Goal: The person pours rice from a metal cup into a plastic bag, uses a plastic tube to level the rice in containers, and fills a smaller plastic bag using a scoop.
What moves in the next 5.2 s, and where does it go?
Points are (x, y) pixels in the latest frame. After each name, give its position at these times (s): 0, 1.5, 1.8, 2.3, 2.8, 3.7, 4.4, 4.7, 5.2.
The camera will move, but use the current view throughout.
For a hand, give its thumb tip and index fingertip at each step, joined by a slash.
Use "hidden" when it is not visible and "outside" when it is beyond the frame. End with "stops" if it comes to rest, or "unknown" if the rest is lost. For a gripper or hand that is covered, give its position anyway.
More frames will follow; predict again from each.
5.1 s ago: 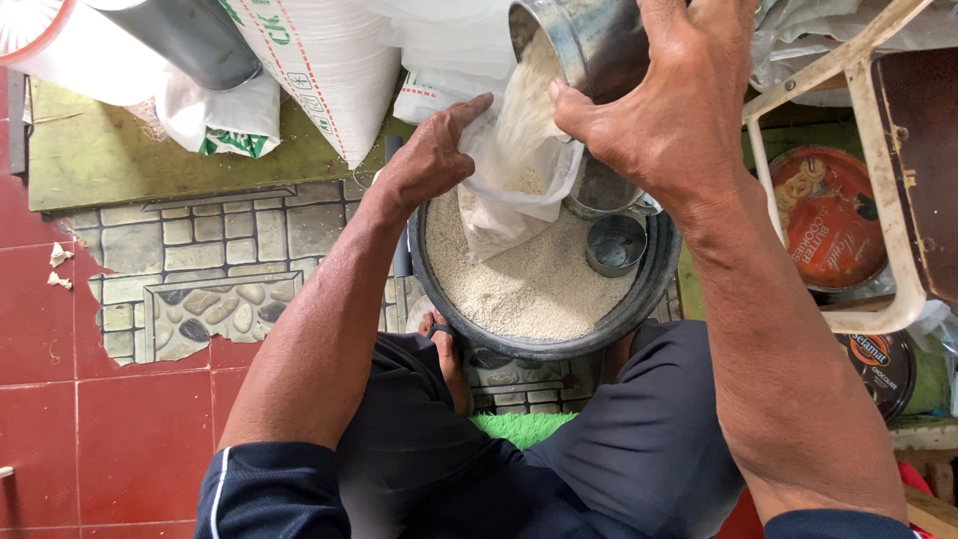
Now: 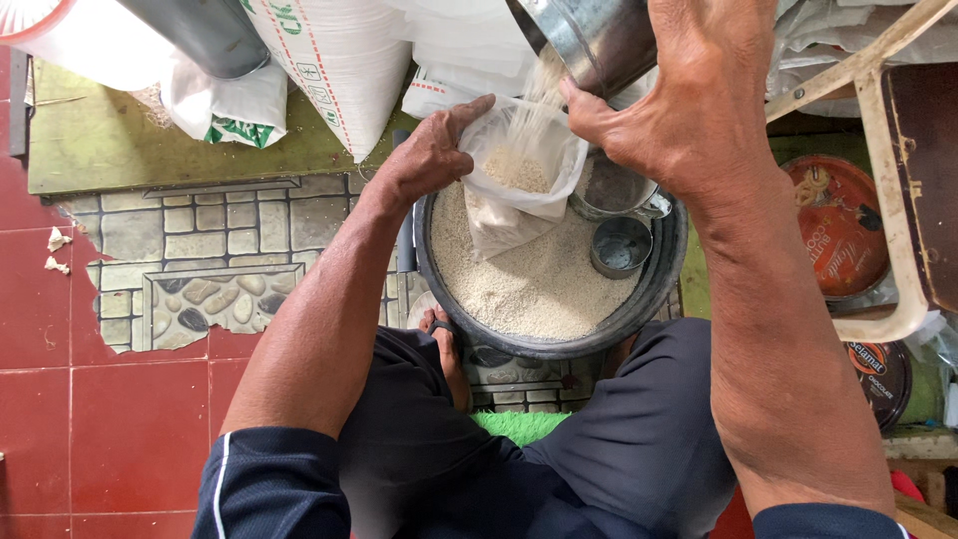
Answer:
large steel measuring cup: hidden (566, 74) (614, 204) (542, 278) stops
translucent plastic bag of rice: (516, 180) (513, 179) (510, 180) (519, 174) (517, 182) (515, 166) (515, 150) (517, 149) (535, 159)
left hand: (458, 169)/(491, 96) (457, 167)/(489, 96) (457, 168)/(481, 105) (481, 160)/(476, 141) (496, 171)/(487, 170) (524, 192)/(522, 195) (451, 183)/(456, 206) (473, 200)/(512, 212) (499, 183)/(514, 181)

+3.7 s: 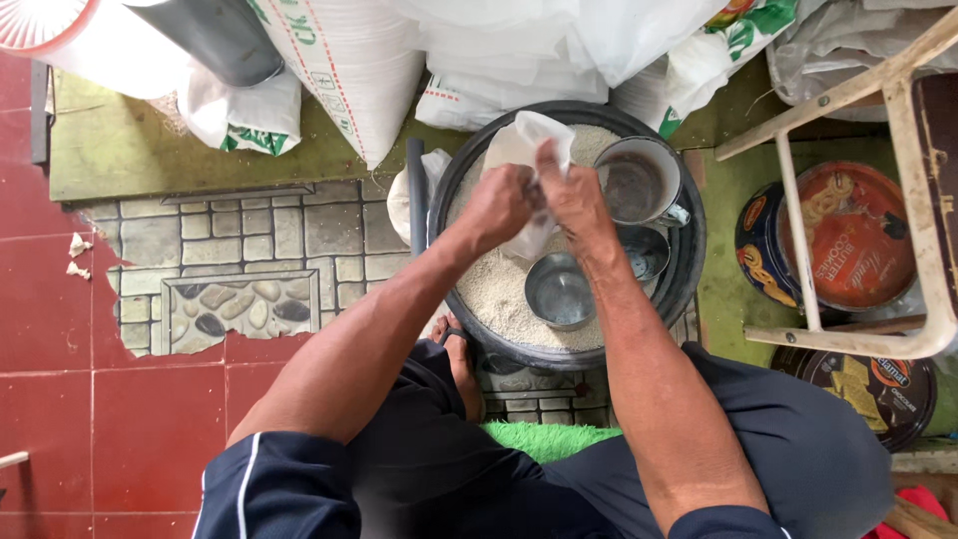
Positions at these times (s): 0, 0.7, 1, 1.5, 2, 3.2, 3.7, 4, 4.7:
translucent plastic bag of rice: (528, 180) (529, 167) (531, 165) (550, 177) (576, 235) (419, 196) (313, 202) (284, 186) (348, 196)
left hand: (538, 206)/(536, 208) (463, 195)/(468, 218) (485, 212)/(525, 224) (512, 195)/(527, 193) (545, 135)/(575, 149) (413, 203)/(422, 217) (270, 172)/(277, 156) (255, 179)/(269, 160) (328, 194)/(345, 185)
right hand: (537, 147)/(535, 204) (544, 133)/(535, 142) (525, 119)/(530, 127) (556, 134)/(561, 172) (573, 180)/(575, 208) (398, 168)/(421, 203) (559, 180)/(552, 135) (699, 227)/(696, 185) (705, 235)/(707, 195)

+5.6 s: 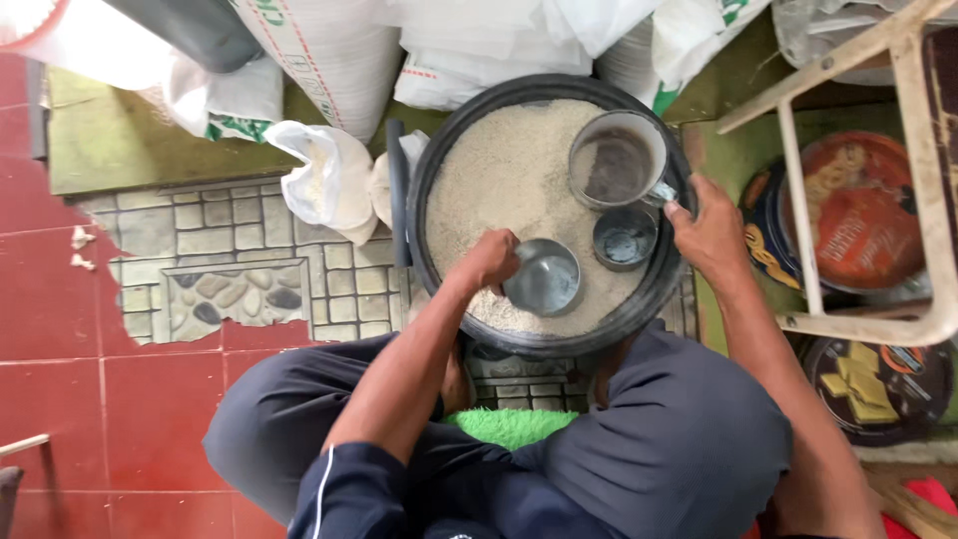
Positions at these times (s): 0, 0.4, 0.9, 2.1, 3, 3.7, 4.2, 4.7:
large steel measuring cup: (542, 277) (493, 158) (497, 147) stops
green and white enamel mug: (617, 160) (618, 157) (599, 146) (547, 235) (622, 183) (650, 220) (643, 222) (650, 213)
small steel measuring cup: (624, 237) (624, 237) (624, 237) (624, 237) hidden (543, 244) (534, 253) (534, 253)
left hand: (515, 264)/(513, 266) (474, 188)/(476, 200) (475, 183)/(470, 177) (526, 213)/(499, 199) (608, 234)/(599, 235) (523, 236)/(512, 227) (490, 218)/(485, 242) (418, 220)/(396, 244)
right hand: (672, 203)/(693, 178) (650, 195)/(658, 202) (607, 207)/(609, 212) (556, 259)/(566, 275) (662, 215)/(678, 247) (667, 243)/(678, 268) (666, 238)/(681, 264) (680, 226)/(712, 264)

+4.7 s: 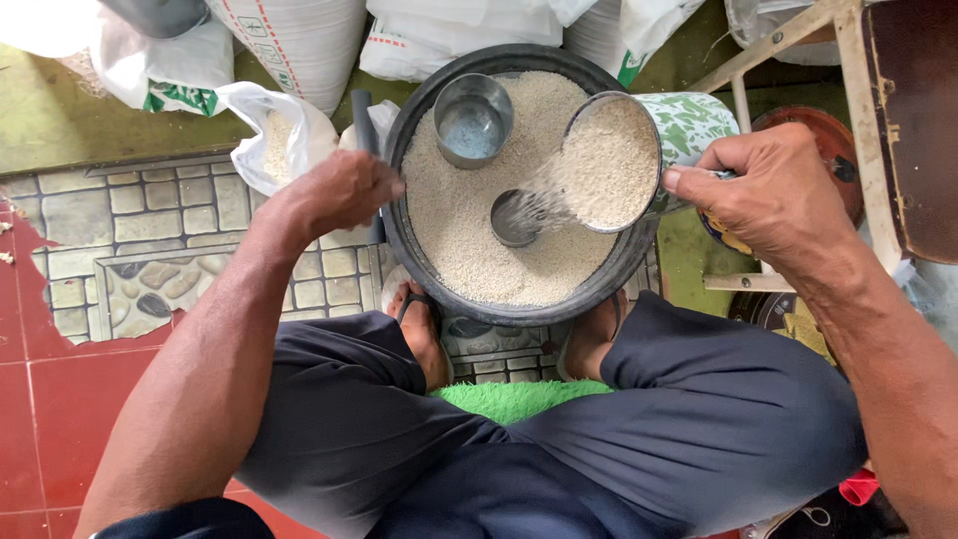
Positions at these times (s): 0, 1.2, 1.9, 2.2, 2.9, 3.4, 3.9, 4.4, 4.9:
green and white enamel mug: (647, 153) (646, 149) (662, 147) (666, 145) (665, 147) (668, 141) (657, 140) (663, 136) (668, 137)
left hand: (399, 186)/(376, 212) (358, 152)/(354, 154) (340, 144)/(335, 158) (337, 139)/(339, 151) (341, 138)/(340, 154) stops

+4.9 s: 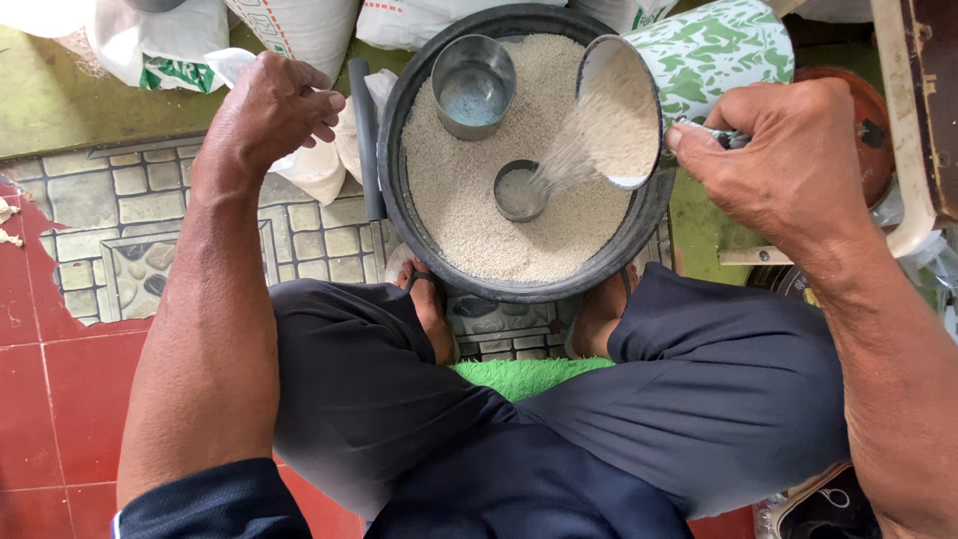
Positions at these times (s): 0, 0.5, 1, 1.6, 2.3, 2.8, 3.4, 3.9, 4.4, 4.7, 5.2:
green and white enamel mug: (681, 88) (666, 91) (673, 87) (685, 85) (665, 85) (672, 83) (664, 85) (653, 84) (669, 81) (667, 78) (673, 86)
left hand: (339, 102)/(334, 119) (340, 101)/(337, 121) (341, 98)/(338, 114) (342, 98)/(338, 117) (346, 96)/(342, 119) (343, 96)/(336, 125) (351, 95)/(343, 119) (350, 96)/(343, 120) (349, 100)/(335, 124) (374, 165)/(367, 152) (541, 227)/(517, 143)
right hand: (678, 129)/(732, 167) (658, 129)/(727, 167) (661, 126)/(744, 157) (665, 125)/(754, 159) (644, 128)/(722, 167) (651, 129)/(736, 154) (644, 130)/(715, 161) (631, 128)/(719, 161) (649, 130)/(735, 160) (658, 112)/(719, 161) (708, 103)/(749, 153)

